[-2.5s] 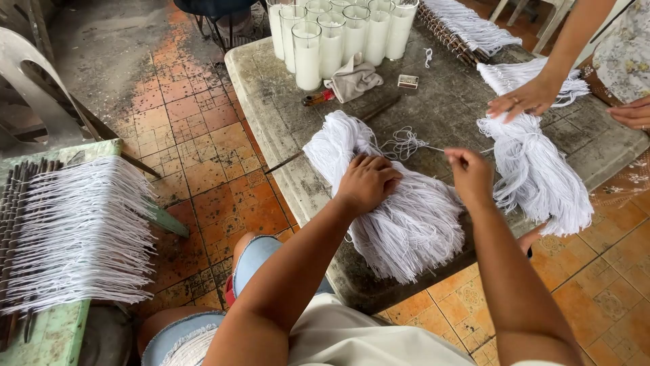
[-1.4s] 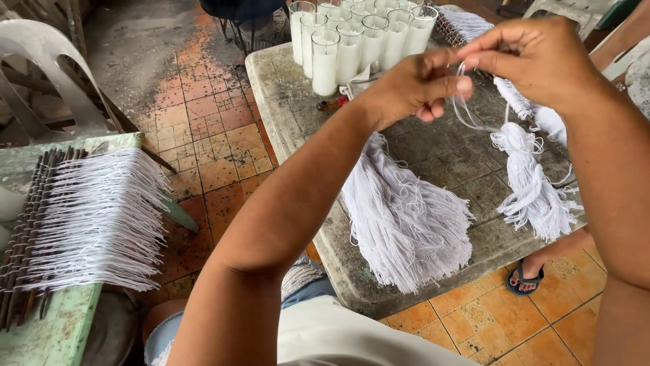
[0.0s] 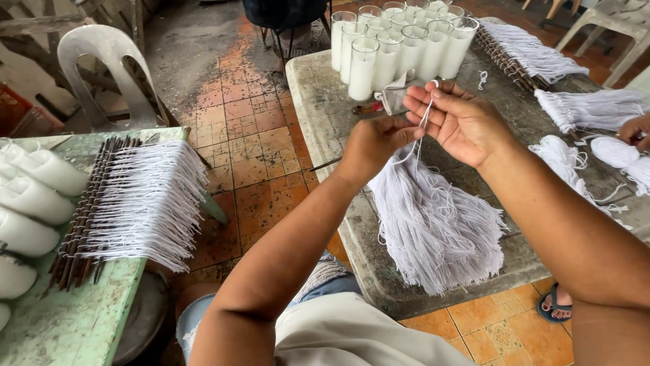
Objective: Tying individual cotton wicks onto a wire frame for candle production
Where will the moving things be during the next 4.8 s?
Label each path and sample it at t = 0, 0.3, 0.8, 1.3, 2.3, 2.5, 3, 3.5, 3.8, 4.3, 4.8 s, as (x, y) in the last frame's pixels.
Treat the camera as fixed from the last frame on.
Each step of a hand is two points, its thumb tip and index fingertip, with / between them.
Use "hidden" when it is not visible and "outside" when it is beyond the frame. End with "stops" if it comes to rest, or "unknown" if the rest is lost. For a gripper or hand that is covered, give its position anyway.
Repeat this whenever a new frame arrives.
long white cotton wick strand: (422, 124) (411, 125) (412, 127) (411, 130) (383, 113) (378, 115) (411, 119) (469, 128) (417, 158) (477, 178) (485, 143)
left hand: (425, 134)/(417, 131) (418, 132)/(411, 132) (406, 164)/(399, 161) (399, 182)/(396, 178) (280, 158)/(281, 159) (263, 164)/(262, 159) (249, 161)/(247, 157) (318, 269)/(320, 267) (375, 323)/(373, 326) (377, 221)/(375, 231) (501, 96)/(494, 101)
right hand: (433, 93)/(427, 87) (414, 99)/(412, 92) (420, 96)/(419, 91) (419, 97)/(416, 89) (488, 66)/(487, 63) (496, 66)/(494, 63) (574, 79)/(586, 66) (518, 77)/(534, 59) (463, 86)/(473, 73) (615, 99)/(635, 78) (509, 101)/(522, 46)

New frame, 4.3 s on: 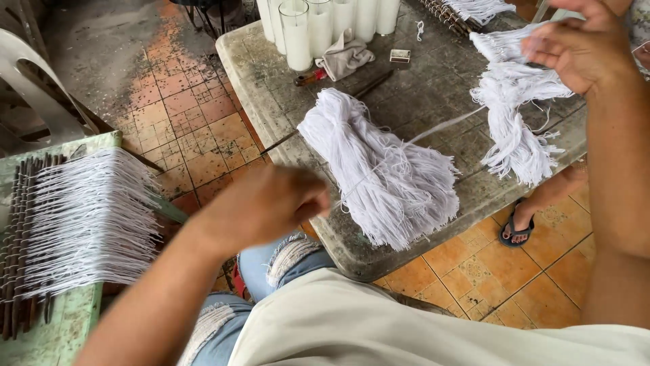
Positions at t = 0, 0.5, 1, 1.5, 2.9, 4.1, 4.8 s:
long white cotton wick strand: (427, 133) (422, 97) (371, 123) (288, 155) (333, 193) (535, 202) (411, 90)
small red-handled cutter: (310, 77) (310, 77) (310, 77) (310, 77) (310, 77) (310, 77) (329, 64)
crumpled grey rag: (344, 58) (344, 58) (344, 58) (344, 58) (344, 58) (344, 58) (355, 47)
left hand: (328, 198)/(329, 209) (429, 44)/(423, 51) (349, 131)/(341, 94) (286, 169)/(287, 158) (284, 191)/(301, 167) (300, 89)/(304, 89) (323, 77)/(319, 78)
right hand: (538, 32)/(554, 7) (438, 49)/outside (373, 93)/(372, 50) (295, 150)/(287, 132) (329, 168)/(330, 171) (609, 90)/(608, 85) (415, 95)/(413, 99)

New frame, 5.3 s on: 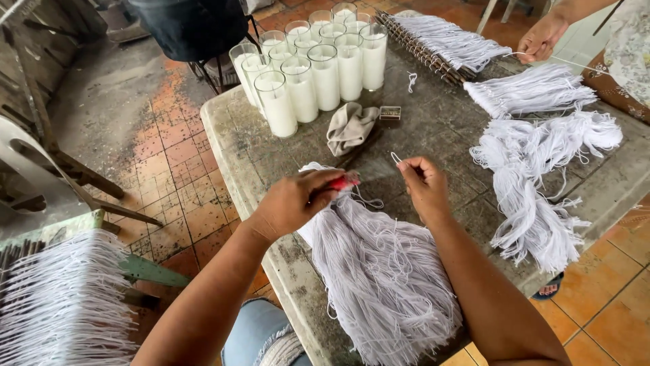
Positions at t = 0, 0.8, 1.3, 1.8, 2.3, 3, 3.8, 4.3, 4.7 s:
long white cotton wick strand: (397, 160) (389, 168) (389, 163) (382, 160) (374, 169) (385, 169) (388, 166) (405, 166) (394, 163)
small red-handled cutter: (340, 184) (343, 193) (343, 185) (344, 180) (362, 175) (380, 162) (382, 160) hidden hidden
left hand: (336, 194)/(343, 174) (339, 205)/(350, 182) (340, 196)/(348, 172) (339, 194)/(348, 172) (350, 191)/(359, 166) (365, 171)/(374, 146) (368, 159)/(369, 152) (300, 139)/(290, 140) (293, 158)/(296, 153)
right hand: (403, 165)/(400, 170) (399, 171)/(393, 169) (399, 171)/(394, 167) (395, 171)/(392, 171) (379, 183)/(377, 184) (385, 177)/(380, 182) (391, 176)/(384, 178) (403, 175)/(394, 175) (402, 166)/(392, 167)

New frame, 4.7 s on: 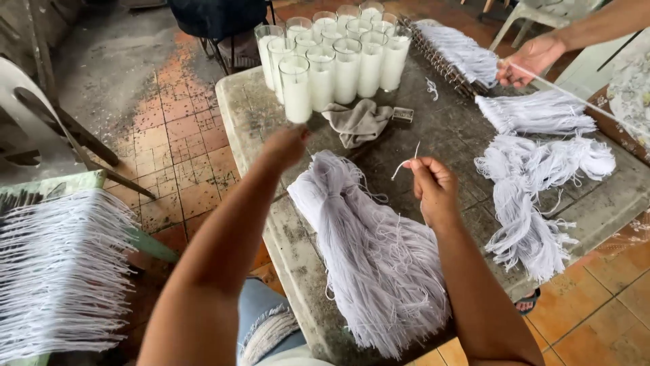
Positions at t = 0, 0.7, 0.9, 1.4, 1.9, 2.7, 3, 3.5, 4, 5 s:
long white cotton wick strand: (408, 162) (359, 150) (348, 139) (358, 166) (432, 354) (488, 265) (469, 251) (462, 225) (531, 150) (498, 113)
left hand: (306, 146)/(309, 141) (289, 147)/(296, 154) (254, 165)/(257, 171) (269, 190)/(271, 191) (322, 168)/(335, 174) (443, 232)/(440, 232) (459, 272)/(455, 267) (406, 244)/(407, 241) (400, 226)/(402, 225) (387, 223)/(390, 224)
right hand: (416, 165)/(406, 165) (417, 162)/(405, 174) (458, 124)/(445, 149) (440, 164)/(432, 177) outside (530, 224)/(518, 224) (500, 210)/(491, 211) (580, 197)/(577, 197) (616, 89)/(622, 88) unknown

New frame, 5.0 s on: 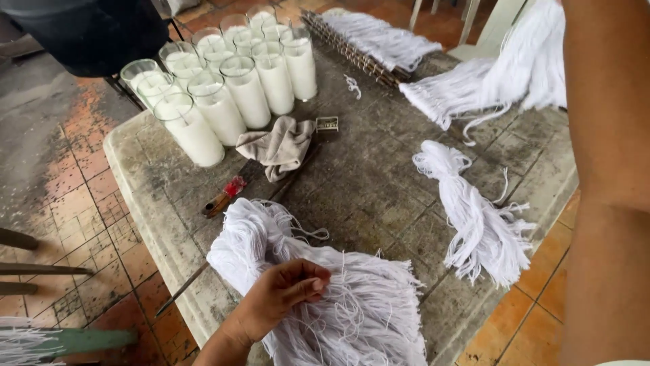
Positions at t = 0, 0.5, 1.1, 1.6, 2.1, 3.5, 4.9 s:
long white cotton wick strand: (415, 118) (400, 102) hidden hidden hidden (365, 122) (355, 200)
left hand: (321, 285)/(328, 281) (322, 290)/(328, 283) (317, 294)/(324, 285) (318, 293)/(324, 282) (318, 292)/(323, 281) (245, 365)/(261, 343) outside

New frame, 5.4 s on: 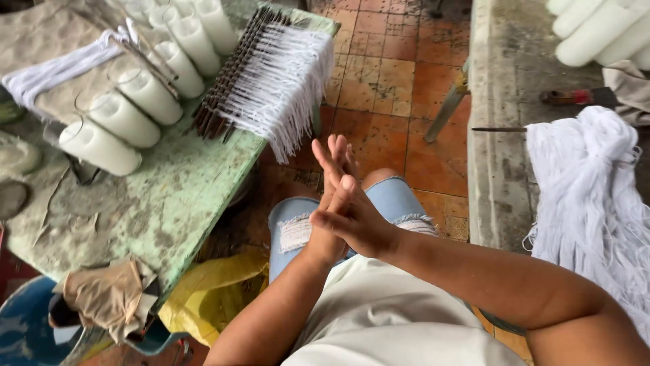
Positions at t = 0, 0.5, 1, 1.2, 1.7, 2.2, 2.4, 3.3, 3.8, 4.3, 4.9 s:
wooden stick with a few tied wicks: (147, 63) (147, 63) (147, 63) (147, 63) (133, 43) (130, 38) (126, 32) (436, 16) (473, 69) (375, 94) (391, 98)
left hand: (364, 195)/(359, 151) (377, 189)/(376, 156) (347, 145)/(342, 118) (209, 90)/(209, 84) (175, 77)/(160, 75) (154, 69)/(148, 66) (149, 62)/(137, 65) (419, 148)/(420, 126) unknown
right hand: (310, 219)/(320, 146) (346, 198)/(345, 154) (343, 169)/(351, 121) (380, 126)/(386, 108) (381, 134)/(377, 132) (376, 141)/(372, 138) (373, 147)/(371, 142) (412, 102)/(404, 83) (450, 106)/(438, 87) (440, 124)/(433, 96) (442, 120)/(436, 100)

